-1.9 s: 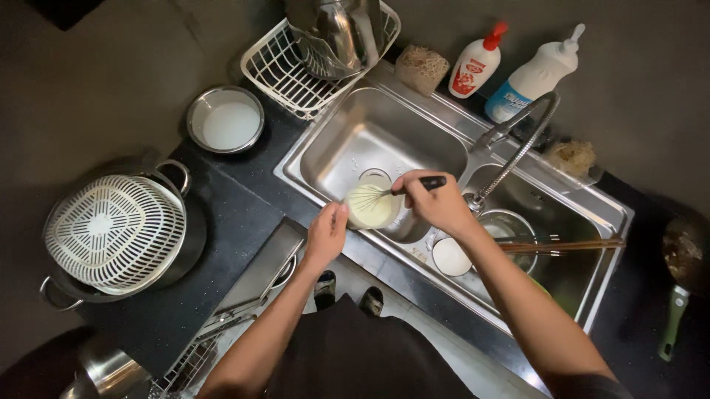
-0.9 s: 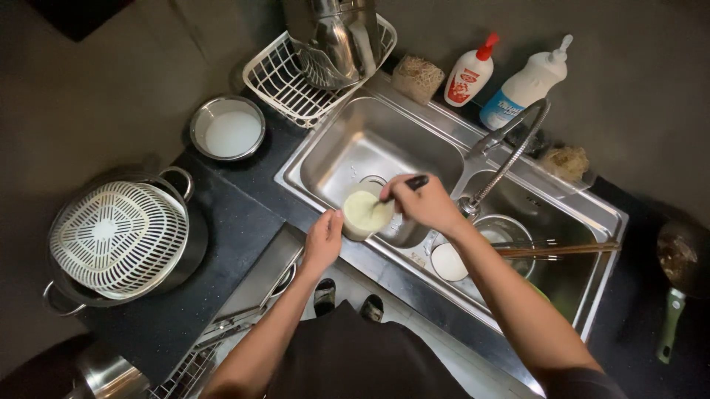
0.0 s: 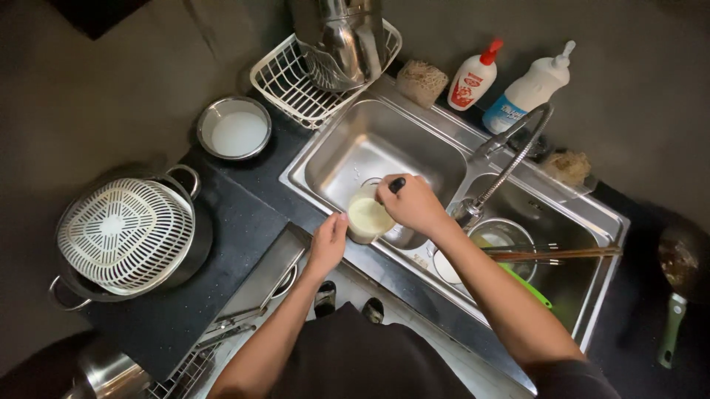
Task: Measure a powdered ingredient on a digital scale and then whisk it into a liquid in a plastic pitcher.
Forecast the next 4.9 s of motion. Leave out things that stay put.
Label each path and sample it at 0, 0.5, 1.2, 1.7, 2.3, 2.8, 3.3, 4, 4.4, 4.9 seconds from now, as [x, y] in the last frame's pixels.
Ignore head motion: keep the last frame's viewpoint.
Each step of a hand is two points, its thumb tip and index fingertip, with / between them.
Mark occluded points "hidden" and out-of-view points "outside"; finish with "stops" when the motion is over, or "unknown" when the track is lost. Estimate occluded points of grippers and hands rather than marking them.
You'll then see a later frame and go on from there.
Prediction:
clear plastic pitcher: [369, 216] [369, 216] [370, 214] [369, 216] [370, 214] [367, 216] [360, 222] [355, 222] [355, 225] [359, 217]
wire whisk with black handle: [383, 197] [383, 200] [383, 198] [381, 202] [383, 198] [385, 205] [385, 209] [379, 230] [387, 215] [371, 220]
left hand: [344, 215]/[343, 226] [343, 214]/[344, 227] [343, 216]/[345, 225] [344, 215]/[343, 228] [343, 215]/[343, 227] [340, 217]/[342, 228] [332, 225]/[340, 229] [328, 222]/[334, 229] [328, 221]/[334, 228] [337, 217]/[341, 222]
right hand: [378, 191]/[377, 203] [379, 192]/[377, 202] [382, 190]/[378, 202] [382, 184]/[379, 201] [387, 186]/[383, 201] [388, 189]/[383, 202] [395, 199]/[385, 212] [384, 239]/[369, 238] [384, 216]/[387, 231] [362, 233]/[372, 238]

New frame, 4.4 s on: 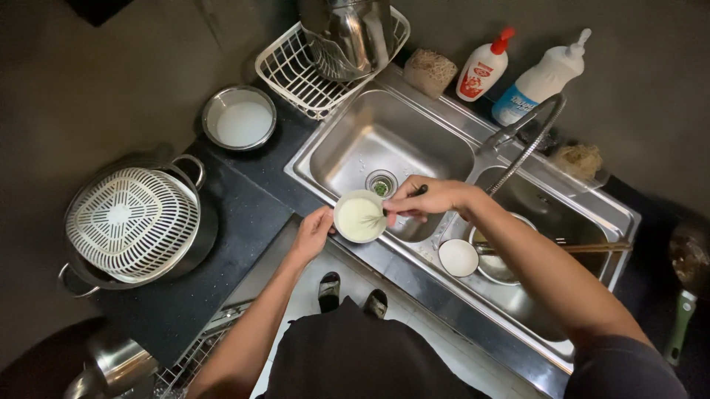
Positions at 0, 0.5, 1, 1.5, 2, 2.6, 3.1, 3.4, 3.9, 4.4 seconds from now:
clear plastic pitcher: [359, 217] [363, 209] [371, 214] [369, 215] [370, 215] [371, 213] [360, 229] [359, 233] [330, 222] [324, 214]
wire whisk with black handle: [392, 208] [376, 213] [392, 194] [387, 188] [393, 192] [392, 199] [375, 202] [373, 215] [351, 208] [342, 204]
left hand: [332, 213]/[339, 220] [341, 209]/[346, 215] [343, 210]/[346, 218] [342, 211]/[342, 224] [344, 210]/[345, 222] [345, 210]/[348, 220] [337, 209]/[337, 217] [336, 213]/[334, 220] [305, 231]/[311, 242] [315, 243]/[320, 244]
right hand: [389, 209]/[392, 225] [366, 226]/[376, 231] [378, 194]/[391, 214] [375, 177]/[389, 202] [387, 174]/[391, 202] [384, 181]/[389, 203] [360, 195]/[379, 212] [363, 218]/[375, 224] [347, 196]/[351, 213] [347, 185]/[345, 209]

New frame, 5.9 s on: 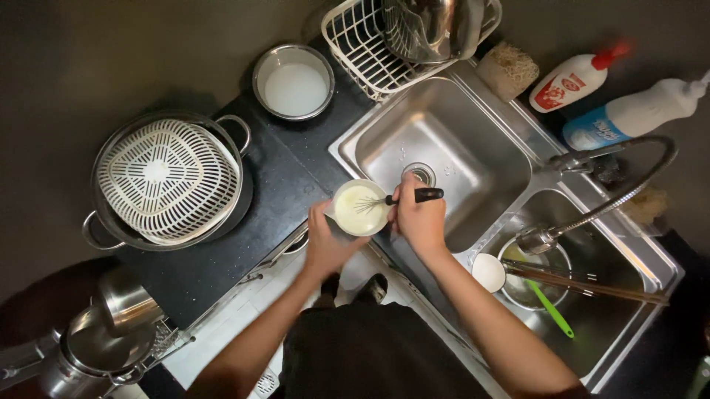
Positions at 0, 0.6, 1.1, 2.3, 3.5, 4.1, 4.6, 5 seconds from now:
wire whisk with black handle: [394, 199] [391, 204] [386, 194] [381, 187] [382, 202] [400, 200] [395, 214] [392, 200]
left hand: [368, 237]/[333, 198] [383, 219]/[337, 207] [367, 228]/[351, 179] [383, 227]/[342, 189] [379, 237]/[340, 197] [361, 243]/[344, 194] [385, 258]/[360, 239] [354, 229]/[339, 179]
right hand: [407, 174]/[394, 200] [404, 192]/[394, 200] [384, 178]/[383, 194] [371, 183]/[373, 193] [382, 189]/[378, 196] [401, 184]/[400, 208] [404, 200]/[395, 220] [394, 176]/[396, 201]

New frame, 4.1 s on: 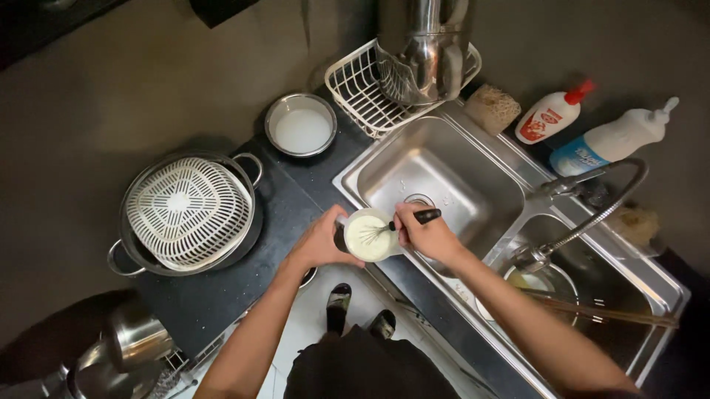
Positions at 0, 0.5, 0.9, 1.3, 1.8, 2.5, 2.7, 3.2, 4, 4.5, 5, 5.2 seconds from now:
wire whisk with black handle: [397, 224] [393, 237] [390, 224] [389, 227] [386, 226] [371, 215] [369, 217] [368, 211] [373, 206] [404, 210] [442, 232] [471, 240]
left hand: [362, 266]/[346, 221] [386, 282]/[362, 264] [355, 254]/[341, 208] [374, 254]/[344, 224] [375, 251]/[335, 221] [376, 252]/[341, 215] [375, 252]/[341, 214] [377, 251]/[341, 214] [380, 254]/[341, 220] [379, 255]/[341, 219] [371, 262]/[324, 225] [360, 270]/[324, 240]
right hand: [397, 209]/[397, 231] [400, 224]/[393, 243] [390, 202]/[393, 225] [388, 217]/[387, 235] [387, 203]/[386, 223] [361, 201]/[367, 213] [360, 201]/[369, 214] [357, 199]/[369, 208] [369, 200]/[375, 209] [409, 187]/[414, 210] [478, 217]/[466, 237] [509, 241]/[490, 255]

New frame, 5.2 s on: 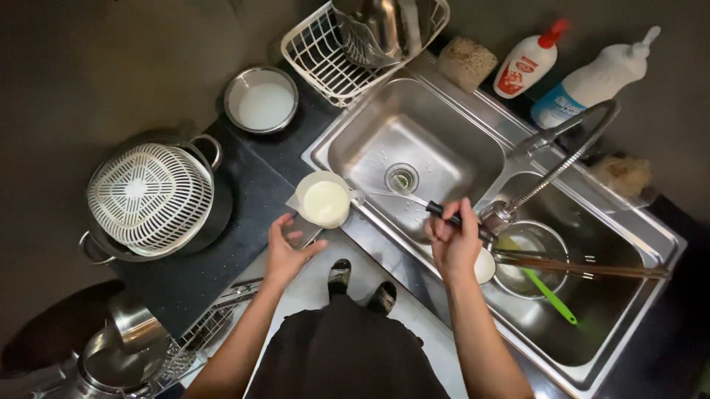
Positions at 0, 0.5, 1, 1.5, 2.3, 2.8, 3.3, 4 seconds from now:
wire whisk with black handle: [427, 205] [453, 242] [466, 240] [480, 223] [473, 224] [459, 235] [461, 236] [461, 227]
flexible metal faucet: [564, 164] [564, 164] [564, 164] [564, 164] [568, 145] [562, 149] [562, 143] [565, 155]
left hand: [326, 244]/[291, 218] [480, 221]/[475, 190] [460, 169]/[480, 143] [524, 170]/[514, 174] [489, 189]/[492, 190] [465, 205]/[482, 194] [463, 196]/[475, 183] [471, 206]/[485, 191]
right hand: [465, 202]/[447, 218] [463, 246]/[450, 247] [479, 254]/[477, 248] [498, 239]/[487, 230] [485, 243]/[481, 234] [461, 262]/[461, 250] [461, 270]/[462, 258] [501, 252]/[479, 239]

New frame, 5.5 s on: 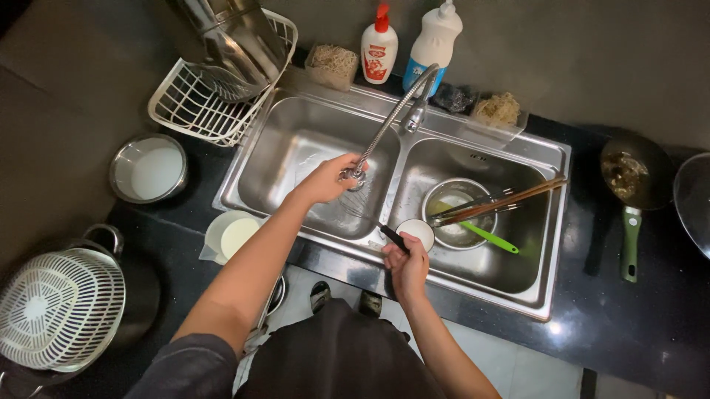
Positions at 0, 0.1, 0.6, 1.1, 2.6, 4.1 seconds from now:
wire whisk with black handle: [378, 224] [377, 226] [368, 219] [361, 208] [461, 236] [331, 179]
left hand: [356, 183]/[365, 164] [356, 184]/[364, 164] [358, 187]/[368, 168] [359, 187]/[372, 174] [392, 90]/[392, 109] [341, 237]/[352, 234]
right hand: [409, 239]/[402, 233] [404, 239]/[398, 233] [380, 245]/[378, 239] [365, 229]/[363, 224] [477, 254]/[465, 254] [359, 280]/[352, 258]

